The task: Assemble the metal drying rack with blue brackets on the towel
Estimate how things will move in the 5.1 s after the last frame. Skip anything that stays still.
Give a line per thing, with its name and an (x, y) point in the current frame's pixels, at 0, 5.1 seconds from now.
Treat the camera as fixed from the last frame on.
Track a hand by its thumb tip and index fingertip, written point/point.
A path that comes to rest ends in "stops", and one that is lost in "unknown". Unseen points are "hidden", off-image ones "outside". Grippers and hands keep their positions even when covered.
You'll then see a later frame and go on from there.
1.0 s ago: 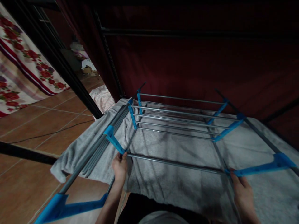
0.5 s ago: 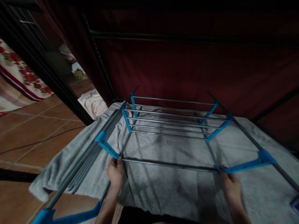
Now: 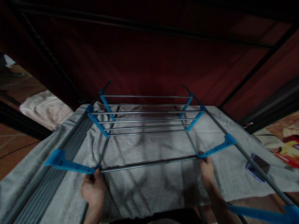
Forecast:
metal drying rack with blue brackets: (149, 131) (153, 136)
left hand: (98, 170)/(97, 176) outside

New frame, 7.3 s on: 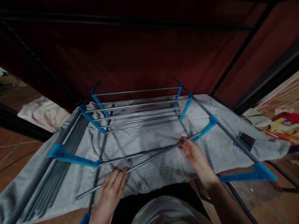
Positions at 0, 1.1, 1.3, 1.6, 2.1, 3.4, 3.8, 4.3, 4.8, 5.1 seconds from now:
metal drying rack with blue brackets: (145, 125) (145, 125) (145, 125) (145, 125) (145, 125) (140, 129) stops
gray metal rod: (146, 162) (144, 155) (144, 154) (144, 152) (148, 152) (146, 153) stops
left hand: (125, 178)/(128, 169) (128, 162)/(132, 156) (128, 161)/(131, 156) (128, 158)/(132, 153) (129, 158)/(134, 152) (67, 165)/(90, 163) (72, 162)/(87, 160) (73, 161)/(88, 160) unknown
right hand: (184, 139)/(182, 140) (182, 141)/(182, 141) (182, 141)/(182, 141) (184, 140)/(181, 140) (163, 152)/(159, 146) (125, 162)/(118, 156) (93, 166)/(89, 168) (90, 166)/(89, 168) (90, 166)/(89, 168) (88, 166)/(89, 167)

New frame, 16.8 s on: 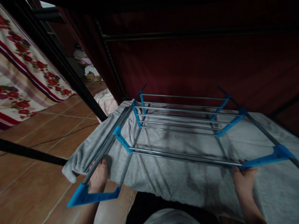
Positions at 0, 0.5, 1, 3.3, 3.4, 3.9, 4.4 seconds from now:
gray metal rod: hidden hidden (114, 129) (182, 184) (182, 184) (179, 185) (174, 174)
left hand: (103, 164)/(106, 159) (108, 160)/(107, 159) (109, 165)/(106, 170) (134, 198)/(136, 198) (135, 197)/(138, 196) (154, 190)/(157, 187) (151, 177)/(153, 174)

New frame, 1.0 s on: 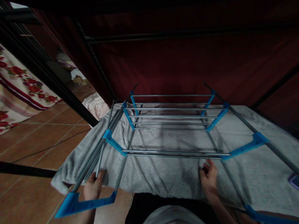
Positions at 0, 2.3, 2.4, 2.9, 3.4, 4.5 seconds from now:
gray metal rod: (106, 133) (177, 180) (177, 180) (174, 181) (170, 171) (170, 169)
left hand: (103, 171)/(101, 177) (131, 201)/(134, 201) (133, 200)/(136, 198) (150, 190)/(153, 186) (147, 178)/(149, 174) (157, 174)/(158, 168)
right hand: (201, 169)/(208, 161) (201, 169)/(198, 166) (205, 168)/(201, 168) (205, 168)/(203, 169) (204, 164)/(203, 164) (202, 163)/(204, 163)

